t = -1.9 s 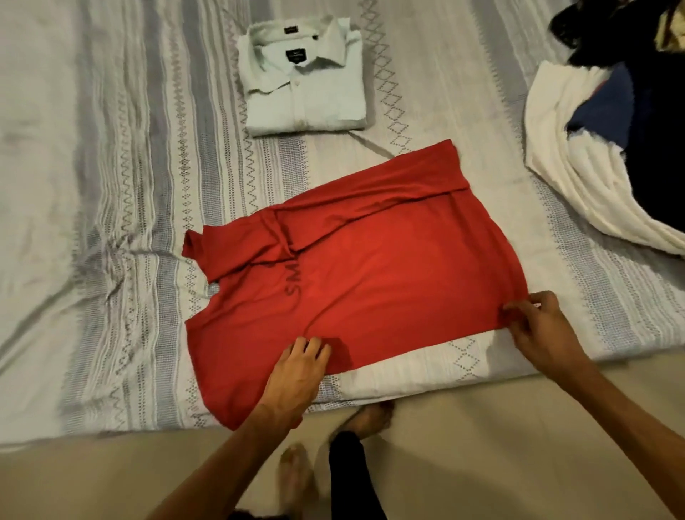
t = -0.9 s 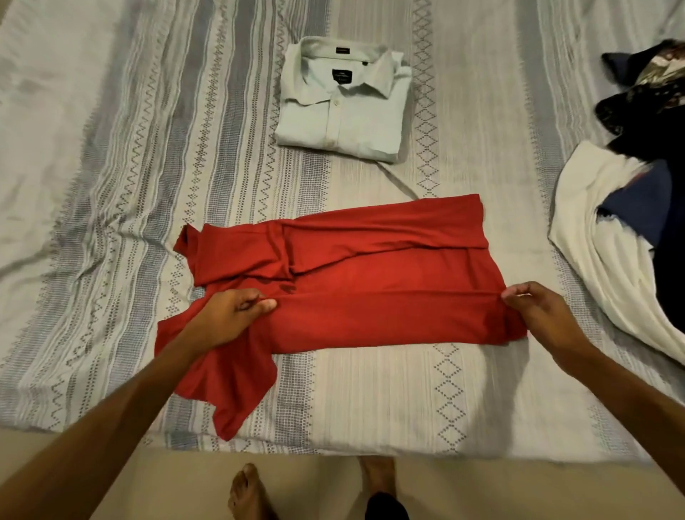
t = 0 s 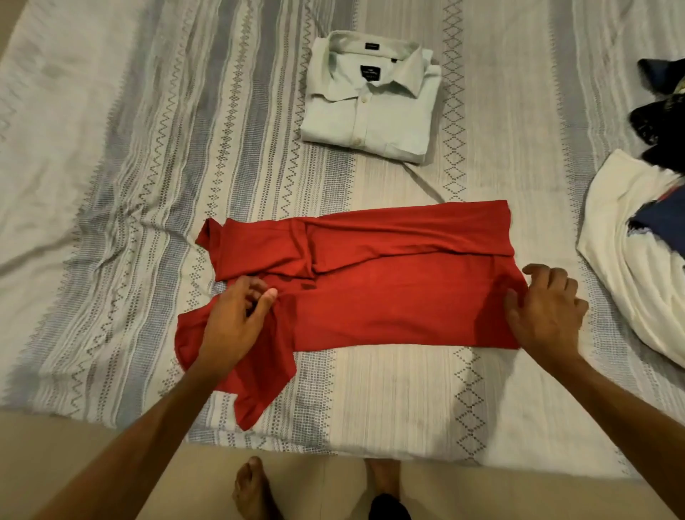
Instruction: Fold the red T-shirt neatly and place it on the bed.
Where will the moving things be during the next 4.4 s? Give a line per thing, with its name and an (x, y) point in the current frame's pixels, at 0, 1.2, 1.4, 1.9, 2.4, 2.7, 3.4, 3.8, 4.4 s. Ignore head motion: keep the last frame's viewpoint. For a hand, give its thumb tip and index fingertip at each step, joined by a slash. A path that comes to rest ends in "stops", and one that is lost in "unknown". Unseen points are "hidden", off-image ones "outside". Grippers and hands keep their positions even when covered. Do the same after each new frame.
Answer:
red T-shirt: (351, 289) (324, 284) (332, 277) (321, 278) (314, 287) (313, 286) (335, 269) (332, 268) (345, 272)
left hand: (265, 293)/(260, 295) (167, 272)/(194, 291) (155, 300)/(164, 306) (181, 324)/(177, 324) (166, 333)/(162, 333) (230, 331)/(238, 309) (214, 352)/(223, 327) (190, 304)/(183, 313) (207, 321)/(191, 315)
right hand: (508, 291)/(525, 279) (284, 241)/(279, 245) (272, 230)/(274, 231) (238, 236)/(245, 235) (237, 255)/(237, 231) (242, 253)/(241, 234) (265, 340)/(251, 315) (277, 337)/(271, 327) (279, 308)/(285, 287)

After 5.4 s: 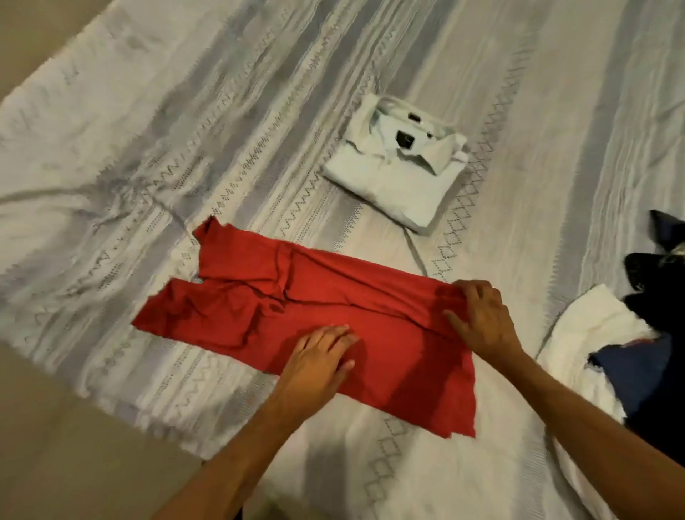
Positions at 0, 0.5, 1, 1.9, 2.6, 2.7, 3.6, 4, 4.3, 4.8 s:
red T-shirt: (316, 316) (328, 315) (328, 315) (329, 318) (288, 309) (283, 309) (272, 307) (273, 309) (277, 308) (282, 309)
left hand: (361, 363)/(364, 335) (431, 390)/(423, 356) (432, 371)/(431, 354) (444, 428)/(436, 395) (315, 358)/(315, 344) (316, 361)/(312, 345) (285, 349)/(272, 342) (287, 352)/(266, 336) (280, 369)/(241, 361) (358, 389)/(323, 349)
right hand: (450, 316)/(458, 289) (450, 347)/(448, 321) (456, 324)/(457, 318) (453, 301)/(458, 295) (353, 244)/(352, 255) (348, 242)/(349, 246) (317, 257)/(321, 252) (320, 264)/(326, 253) (343, 275)/(368, 258) (372, 280)/(383, 262)

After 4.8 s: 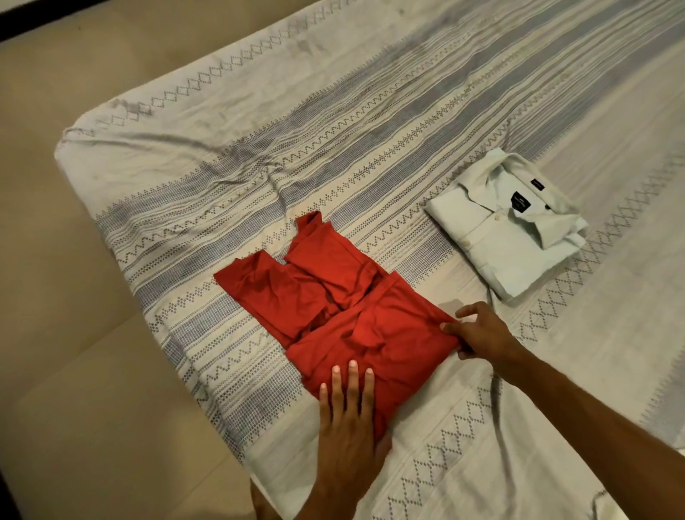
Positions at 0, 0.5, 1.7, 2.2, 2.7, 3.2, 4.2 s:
red T-shirt: (342, 322) (340, 316) (295, 270) (196, 252) (227, 286) (259, 320) (353, 357)
left hand: (389, 436)/(367, 379) (319, 387)/(326, 373) (239, 285)/(223, 270) (156, 310)/(200, 292) unknown
right hand: (442, 330)/(459, 318) (456, 319)/(440, 327) (334, 260)/(347, 254) (178, 308)/(195, 293) (193, 319)/(219, 303) (337, 337)/(344, 299) (391, 320)/(391, 307)

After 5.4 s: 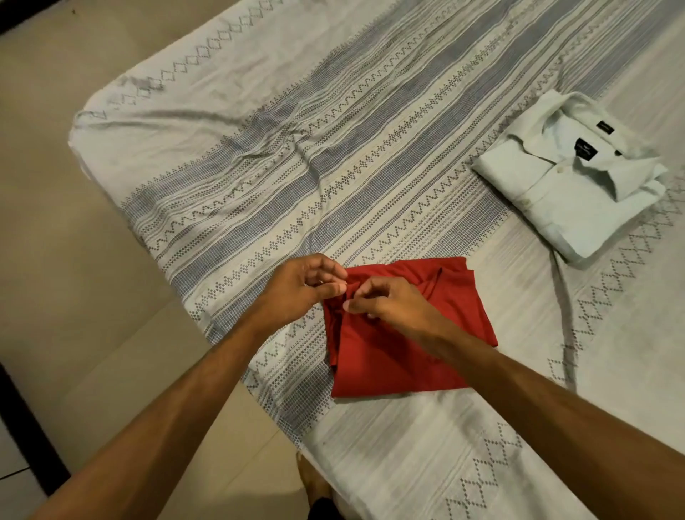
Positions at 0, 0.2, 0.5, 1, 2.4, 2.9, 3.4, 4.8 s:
red T-shirt: (405, 338) (401, 335) (398, 333) (401, 335) (468, 310) (683, 255) outside outside
left hand: (343, 290)/(344, 276) (325, 276)/(327, 271) (312, 303)/(322, 310) (328, 286)/(337, 289) (457, 274)/(440, 230) outside/(684, 160) outside (634, 144)/(642, 103)
right hand: (344, 309)/(356, 308) (351, 300)/(367, 300) (355, 288)/(362, 291) (358, 302)/(348, 289) (543, 296)/(547, 274) outside outside outside

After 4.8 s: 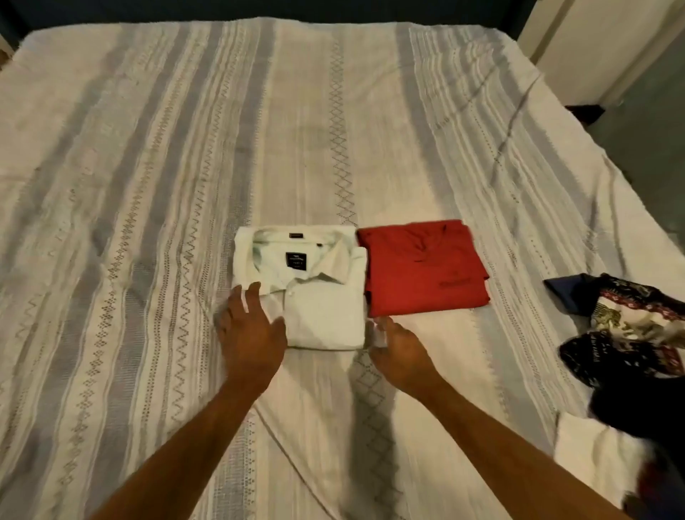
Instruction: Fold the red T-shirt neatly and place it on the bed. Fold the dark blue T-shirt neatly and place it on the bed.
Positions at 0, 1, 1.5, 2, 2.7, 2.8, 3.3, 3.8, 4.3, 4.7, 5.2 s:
dark blue T-shirt: (653, 418) (653, 418) outside outside outside hidden hidden hidden hidden hidden hidden
left hand: (291, 331)/(264, 297) outside outside outside unknown
right hand: (379, 356)/(381, 333) outside outside unknown

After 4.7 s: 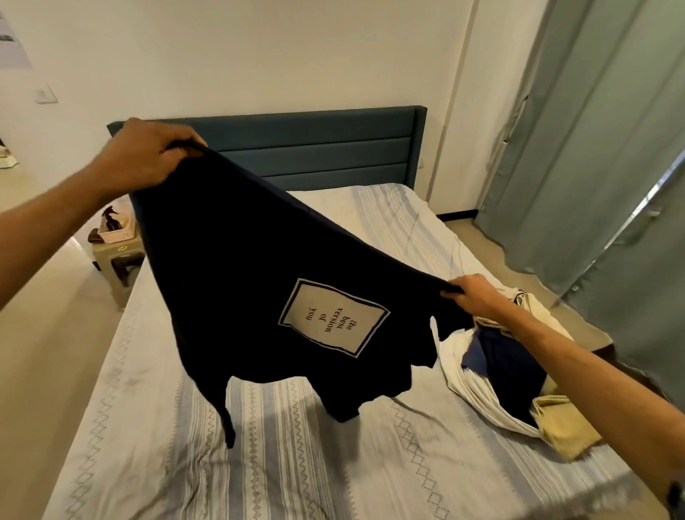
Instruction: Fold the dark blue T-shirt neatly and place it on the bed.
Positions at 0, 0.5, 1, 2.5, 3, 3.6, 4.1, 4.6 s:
dark blue T-shirt: (289, 289) (314, 278) (321, 265) (331, 423) (321, 441) (324, 430) (334, 435) (332, 434)
left hand: (184, 149)/(205, 147) (119, 209)/(131, 202) (165, 178)/(162, 178) outside/(209, 518) outside (360, 506)/(358, 515) outside outside
right hand: (447, 294)/(453, 301) (479, 213)/(477, 208) (465, 178)/(470, 176) outside outside (423, 452)/(422, 456) (439, 469)/(442, 475) (422, 510)/(432, 513)

